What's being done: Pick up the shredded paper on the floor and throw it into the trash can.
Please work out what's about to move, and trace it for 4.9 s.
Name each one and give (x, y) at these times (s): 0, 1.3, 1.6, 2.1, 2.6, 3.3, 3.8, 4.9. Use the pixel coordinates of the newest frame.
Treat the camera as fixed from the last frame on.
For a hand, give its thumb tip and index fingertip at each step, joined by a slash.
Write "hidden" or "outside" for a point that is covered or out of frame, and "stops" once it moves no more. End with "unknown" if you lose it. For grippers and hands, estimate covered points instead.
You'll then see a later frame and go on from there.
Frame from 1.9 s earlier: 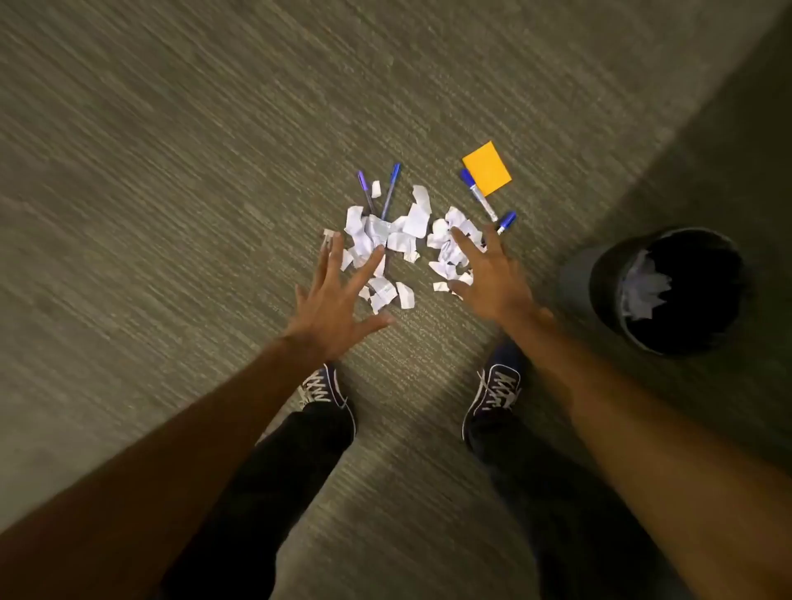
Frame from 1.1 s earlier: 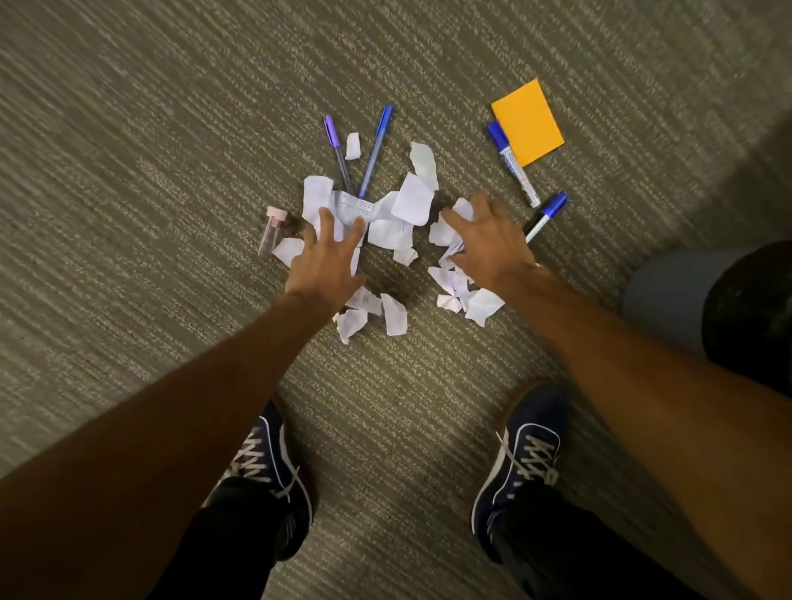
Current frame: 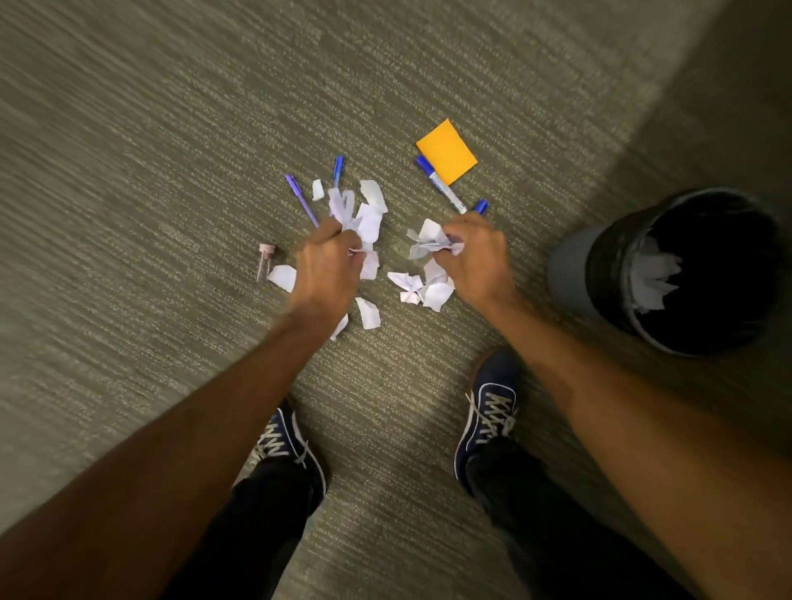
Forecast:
bunch of white paper scraps: (346, 216) (675, 281) (692, 272) hidden hidden hidden hidden hidden
bunch of white paper scraps: (434, 242) (696, 280) (705, 282) hidden hidden hidden hidden hidden
few white paper scraps: (359, 317) (359, 317) (359, 317) (359, 317) (359, 317) (359, 317) (378, 307) (539, 276)
bunch of white paper scraps: (423, 286) (423, 286) (423, 286) (423, 286) (423, 286) (423, 286) (401, 281) (561, 257)
left hand: (358, 254)/(354, 248) (664, 279)/(684, 265) (691, 281)/(701, 252) (661, 330)/(637, 256) (412, 364)/(363, 290) (394, 323)/(352, 281) (376, 313)/(373, 288) (524, 276)/(539, 259)
right hand: (442, 255)/(443, 250) (697, 297)/(698, 276) (727, 297)/(723, 268) (731, 297)/(736, 258) (445, 360)/(477, 285) (414, 318)/(430, 264) (410, 299)/(398, 285) (582, 285)/(581, 273)

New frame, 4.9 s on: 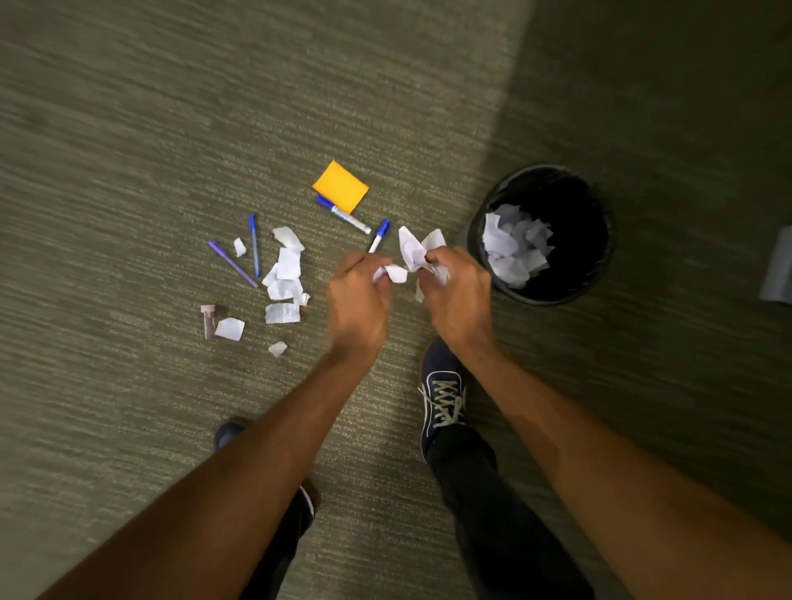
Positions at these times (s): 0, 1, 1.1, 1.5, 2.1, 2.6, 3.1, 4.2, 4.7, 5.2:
few white paper scraps: (391, 273) (563, 223) hidden hidden hidden hidden hidden hidden hidden hidden
bunch of white paper scraps: (423, 252) (542, 234) hidden hidden hidden hidden hidden hidden hidden hidden
few white paper scraps: (230, 329) (230, 329) (230, 329) (230, 329) (230, 329) (230, 329) (248, 329) (270, 331) (287, 300) (472, 249)
bunch of white paper scraps: (287, 268) (287, 268) (287, 268) (287, 268) (287, 268) (287, 268) (282, 273) (295, 290) (325, 258) (513, 228)
left hand: (379, 277)/(387, 261) (531, 221)/(536, 203) (536, 220)/(537, 198) (529, 216)/(512, 183) (320, 347)/(275, 305) (276, 349)/(235, 299) (284, 345)/(257, 307) (254, 331)/(260, 326) (279, 294)/(280, 295) (480, 236)/(474, 235)
right hand: (428, 271)/(425, 263) (563, 240)/(564, 198) (566, 242)/(565, 201) (571, 235)/(563, 191) (350, 308)/(343, 233) (304, 333)/(285, 259) (290, 313)/(266, 255) (304, 299)/(303, 296) (334, 285)/(326, 273) (509, 261)/(506, 252)

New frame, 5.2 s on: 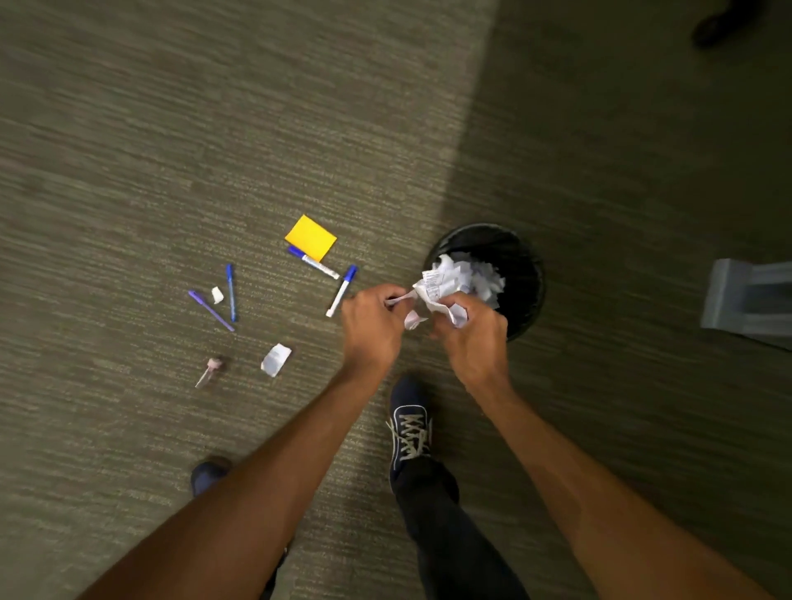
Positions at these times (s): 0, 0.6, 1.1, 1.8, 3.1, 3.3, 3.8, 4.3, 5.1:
few white paper scraps: (406, 307) (453, 268) hidden hidden hidden hidden hidden hidden hidden
bunch of white paper scraps: (444, 286) (493, 283) (484, 282) hidden hidden hidden hidden hidden hidden
printed paper scrap: (276, 360) (276, 360) (276, 360) (276, 360) (206, 337) (204, 339) (211, 336) (305, 320) (462, 286)
small white paper scrap: (217, 296) (217, 296) (217, 296) (217, 296) (217, 296) (219, 297) (225, 305) (346, 307) (500, 275)
left hand: (411, 297)/(407, 295) (467, 277)/(467, 291) (433, 296)/(428, 274) (279, 389)/(231, 369) (192, 342)/(201, 341) (192, 344)/(197, 343) (194, 343)/(201, 338) (297, 328)/(295, 325) (467, 277)/(465, 292)
right hand: (437, 317)/(434, 309) (493, 300)/(495, 286) (501, 288)/(501, 268) (308, 339)/(296, 325) (216, 307)/(210, 297) (218, 303)/(212, 295) (225, 308)/(222, 303) (348, 312)/(351, 304) (508, 298)/(507, 291)

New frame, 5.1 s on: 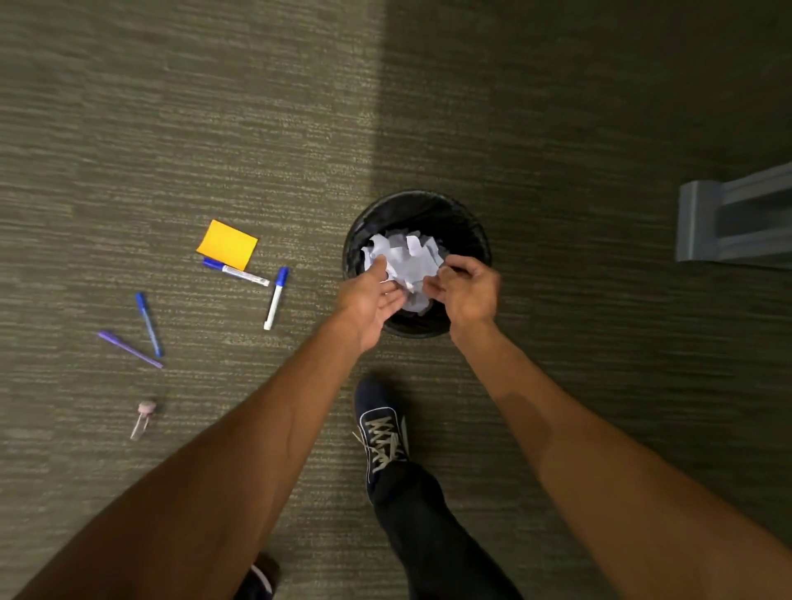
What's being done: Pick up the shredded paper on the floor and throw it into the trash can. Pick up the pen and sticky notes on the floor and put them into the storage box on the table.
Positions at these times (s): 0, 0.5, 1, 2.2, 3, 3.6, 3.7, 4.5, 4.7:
purple pen: (130, 349) (130, 349) (130, 349) (114, 348) (137, 349) (190, 305) (195, 299) (158, 297) (118, 318)
blue pen: (148, 324) (148, 324) (148, 324) (143, 323) (157, 354) (206, 307) (211, 303) (177, 299) (143, 320)
orange sticky note pad: (228, 245) (228, 245) (228, 245) (228, 245) (228, 245) (227, 243) (227, 243) (216, 251) (177, 274)
left hand: (390, 260)/(397, 277) (312, 276)/(332, 282) (131, 402)/(128, 392) (119, 348)/(118, 354) (141, 354)/(148, 347) (198, 312)/(192, 304) (203, 307)/(199, 300) (173, 306)/(165, 294) (131, 331)/(125, 313)
right hand: (444, 275)/(443, 267) (415, 281)/(411, 272) (212, 375)/(212, 369) (142, 341)/(147, 343) (163, 363)/(168, 368) (230, 252)/(248, 233) (233, 252)/(248, 235) (227, 265)/(229, 256) (185, 302)/(192, 283)

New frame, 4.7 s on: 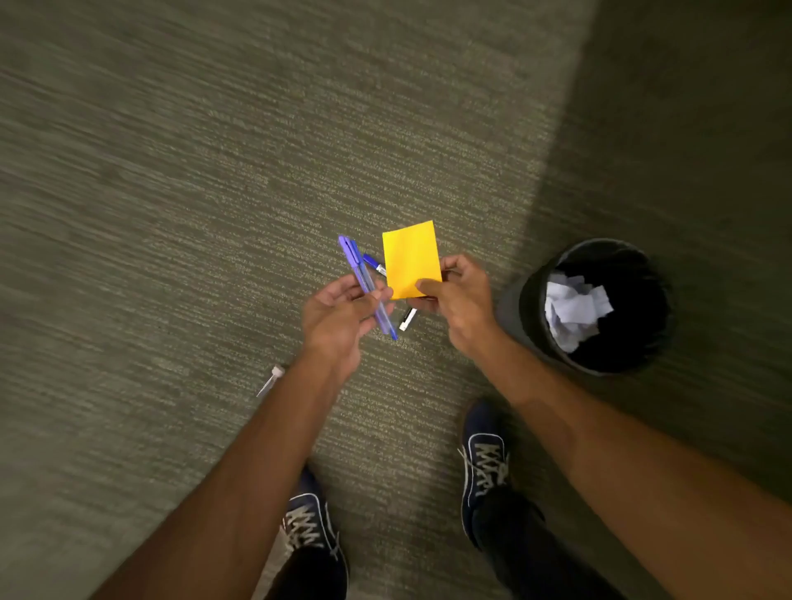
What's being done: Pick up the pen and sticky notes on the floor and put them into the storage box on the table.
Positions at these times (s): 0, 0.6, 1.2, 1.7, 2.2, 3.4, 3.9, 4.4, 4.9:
orange sticky note pad: (412, 260) (733, 484) hidden hidden hidden hidden hidden hidden hidden
right hand: (417, 286)/(432, 272) outside unknown

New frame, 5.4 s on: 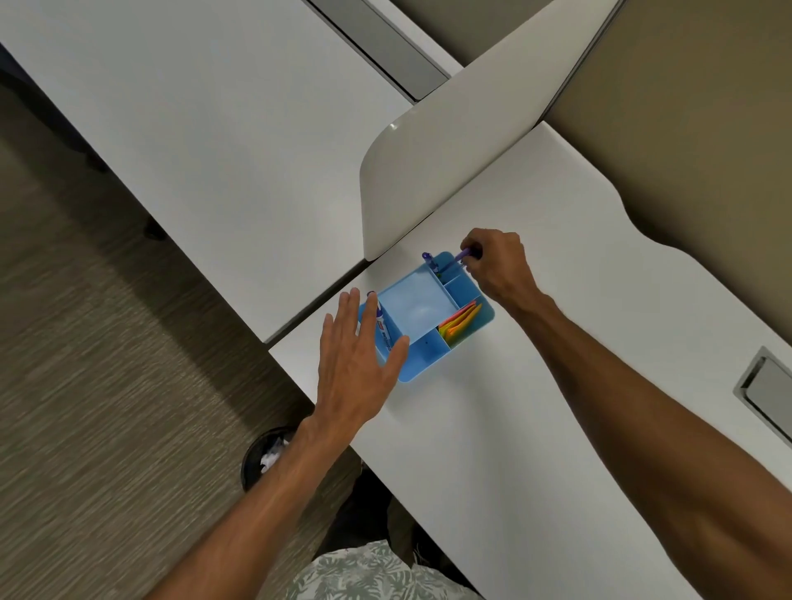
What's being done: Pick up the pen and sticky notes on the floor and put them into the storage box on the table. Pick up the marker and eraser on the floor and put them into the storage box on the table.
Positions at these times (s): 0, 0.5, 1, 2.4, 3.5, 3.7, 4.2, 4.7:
purple pen: (454, 260) (459, 263) (466, 278) hidden hidden hidden hidden hidden
blue pen: (455, 266) (454, 269) (467, 283) hidden hidden hidden hidden hidden
white marker with blue cap: (247, 523) (247, 523) (247, 523) (247, 523) (247, 523) (247, 523) (248, 525) (232, 514)
left hand: (406, 337)/(368, 290) (407, 339)/(367, 290) (414, 371)/(374, 310) outside outside outside outside outside
right hand: (466, 254)/(465, 251) (457, 264)/(468, 246) (468, 307)/(487, 262) outside outside outside/(207, 587) (236, 539)/(245, 521) (229, 528)/(231, 517)

